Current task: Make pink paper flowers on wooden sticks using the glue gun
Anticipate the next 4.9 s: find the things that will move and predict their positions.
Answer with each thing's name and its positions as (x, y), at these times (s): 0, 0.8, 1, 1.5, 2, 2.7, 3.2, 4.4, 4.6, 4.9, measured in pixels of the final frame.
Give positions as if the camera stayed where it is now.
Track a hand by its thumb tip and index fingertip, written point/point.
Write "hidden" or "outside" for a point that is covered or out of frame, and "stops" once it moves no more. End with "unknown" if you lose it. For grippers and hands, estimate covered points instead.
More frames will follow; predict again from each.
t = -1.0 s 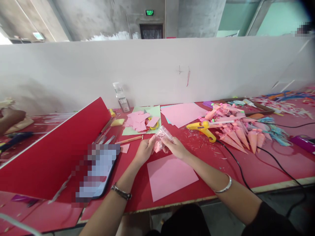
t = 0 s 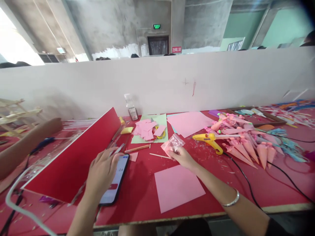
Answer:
small clear bag of pink pieces: (173, 145) (164, 143) stops
pink paper sheet: (179, 187) (173, 181) (175, 186) (177, 188) (176, 196) (170, 203) (172, 189) (173, 192) (171, 194) (174, 191)
left hand: (120, 157)/(124, 157) (176, 201)/(180, 185) (171, 204)/(175, 184) (160, 209)/(169, 192) (165, 207)/(167, 207) (149, 192)/(152, 202) (161, 179)/(164, 176) (160, 181)/(163, 183) (159, 181)/(164, 180) (157, 182)/(162, 179)
right hand: (168, 153)/(172, 158) (180, 187)/(172, 174) (187, 221)/(178, 188) (190, 224)/(178, 209) (187, 199)/(178, 196) (194, 172)/(191, 175) (177, 180)/(181, 186) (185, 171)/(186, 178) (194, 166)/(194, 170) (184, 177)/(191, 184)

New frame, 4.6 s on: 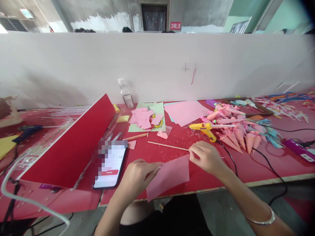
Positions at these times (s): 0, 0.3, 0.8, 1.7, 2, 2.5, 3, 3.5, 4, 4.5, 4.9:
pink paper sheet: (169, 177) (173, 175) (166, 162) (168, 175) (171, 170) (170, 176) (178, 168) (184, 170) (182, 171) (177, 168) (185, 156)
left hand: (159, 168)/(163, 166) (157, 168)/(162, 166) (154, 169)/(156, 169) (178, 191)/(166, 180) (179, 180)/(162, 176) (176, 183)/(167, 174) (158, 165)/(154, 150) (163, 145)/(164, 135) (163, 140)/(154, 153) (162, 143)/(154, 156) (158, 143)/(154, 154)
right hand: (191, 153)/(190, 157) (182, 164)/(188, 169) (183, 149)/(184, 156) (165, 205)/(162, 173) (164, 202)/(163, 178) (170, 194)/(166, 176) (187, 155)/(183, 159) (202, 155)/(196, 162) (201, 152)/(203, 162) (197, 152)/(197, 161) (198, 151)/(199, 160)

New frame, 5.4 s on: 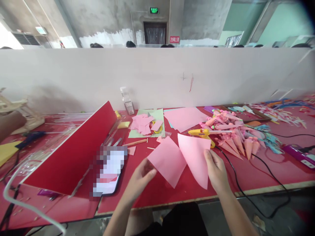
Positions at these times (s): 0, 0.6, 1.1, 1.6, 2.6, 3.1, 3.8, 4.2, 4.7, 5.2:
pink paper sheet: (196, 157) (191, 160) (192, 166) (199, 164) (191, 177) (189, 179) (177, 174) stops
pink paper half sheet: (168, 161) (157, 166) (160, 169) (154, 168) (169, 130) stops
left hand: (155, 167)/(157, 157) (147, 158)/(142, 171) (147, 159)/(142, 170) (141, 161)/(136, 174) (158, 136)/(154, 131) (173, 163)/(169, 148) (163, 163)/(165, 153) (115, 164)/(119, 149) (155, 172)/(157, 157) (162, 161)/(164, 150)
right hand: (204, 152)/(203, 159) (204, 150)/(202, 158) (204, 152)/(203, 161) (210, 153)/(205, 156) (199, 163)/(200, 169) (197, 162)/(196, 167) (208, 143)/(208, 139) (210, 144)/(209, 139) (213, 146)/(213, 139) (190, 207)/(182, 179)

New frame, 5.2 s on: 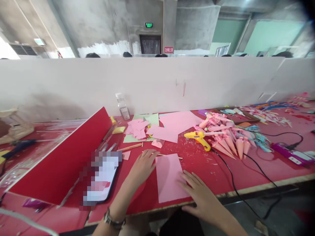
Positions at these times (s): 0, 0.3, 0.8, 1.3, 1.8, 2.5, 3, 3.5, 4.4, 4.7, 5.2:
pink paper sheet: (172, 177) (176, 184) (176, 171) (179, 172) (176, 170) (187, 158) (184, 168) (186, 163) stops
thin wooden stick: (163, 155) (164, 154) (157, 148) (154, 150) stops
left hand: (156, 165)/(159, 154) (156, 155)/(158, 153) (161, 156)/(163, 148) (172, 170)/(173, 154) (171, 179)/(171, 154) (174, 175)/(176, 157) (172, 169)/(171, 154) (167, 153)/(167, 155) (168, 154)/(168, 154) (167, 154)/(166, 156) (163, 157)/(169, 157)
right hand: (184, 211)/(176, 182) (193, 201)/(181, 192) (196, 175)/(184, 174) (194, 179)/(182, 180) (187, 174)/(186, 177) (202, 158)/(200, 159) (198, 171)/(195, 173) (203, 167)/(200, 168) (201, 170)/(199, 172) (201, 170)/(198, 173) (200, 171)/(196, 172)

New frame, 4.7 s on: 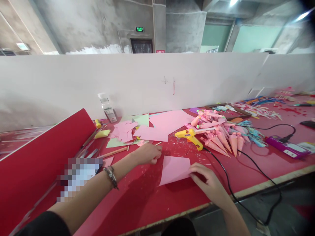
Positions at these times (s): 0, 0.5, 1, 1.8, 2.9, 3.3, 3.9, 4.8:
left hand: (155, 158)/(155, 160) (150, 161)/(158, 161) (158, 158)/(157, 159) (155, 160)/(156, 161) (161, 152)/(161, 152) (162, 152)/(162, 152) (162, 153)/(162, 153) (154, 148)/(155, 150)

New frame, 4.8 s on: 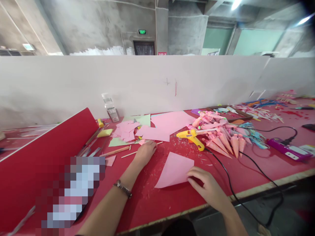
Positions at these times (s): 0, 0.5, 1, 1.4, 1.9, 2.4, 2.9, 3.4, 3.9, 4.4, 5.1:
pink paper sheet: (175, 170) (176, 169) (175, 170) (172, 175) (174, 182) (173, 174) (171, 175) (172, 175) (171, 174) (171, 173) (171, 171)
left hand: (156, 148)/(157, 149) (145, 158)/(149, 151) (84, 174)/(92, 160) (147, 177)/(151, 157) (165, 193)/(168, 165) (168, 184)/(170, 162) (170, 186)/(168, 160) unknown
right hand: (190, 178)/(186, 180) (188, 183)/(185, 186) (188, 182)/(186, 186) (188, 185)/(185, 189) (191, 186)/(186, 189) (176, 171)/(178, 175) (170, 167)/(174, 169) (170, 165)/(175, 169) stops

